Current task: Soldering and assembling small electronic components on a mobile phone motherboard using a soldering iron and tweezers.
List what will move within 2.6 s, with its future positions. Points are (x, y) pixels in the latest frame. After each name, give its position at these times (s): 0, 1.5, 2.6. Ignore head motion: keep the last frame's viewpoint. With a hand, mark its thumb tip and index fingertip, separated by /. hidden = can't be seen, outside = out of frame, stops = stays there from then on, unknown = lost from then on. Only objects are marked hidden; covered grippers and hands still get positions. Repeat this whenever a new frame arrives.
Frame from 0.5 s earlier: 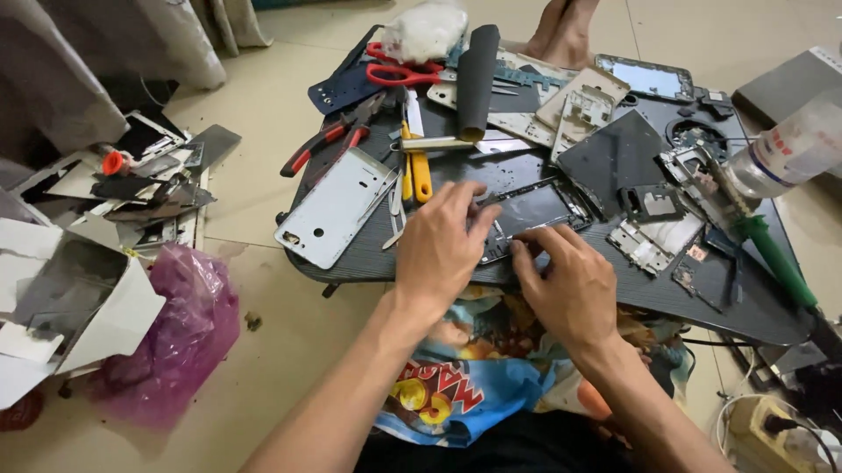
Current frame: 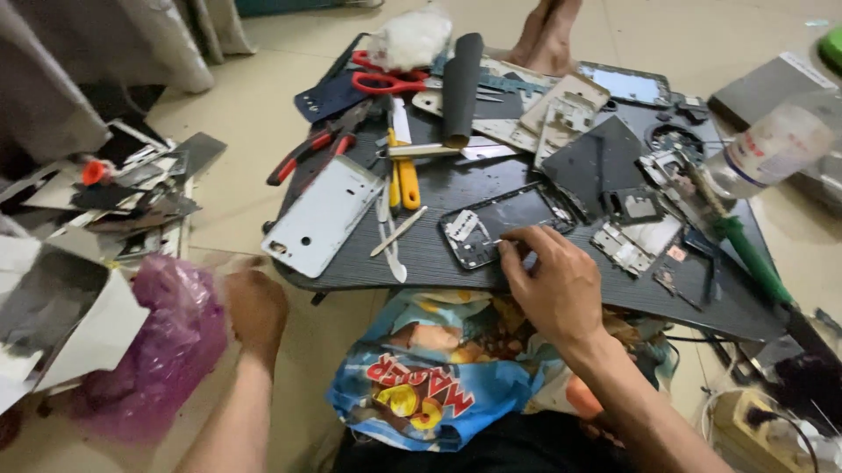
black phone frame: (507, 225) (510, 249) (516, 227)
left hand: (253, 276)/(261, 264) (339, 173)/(331, 165) (494, 263)/(482, 254)
right hand: (507, 242)/(504, 241) (520, 271)/(548, 283) (523, 268)/(535, 260)

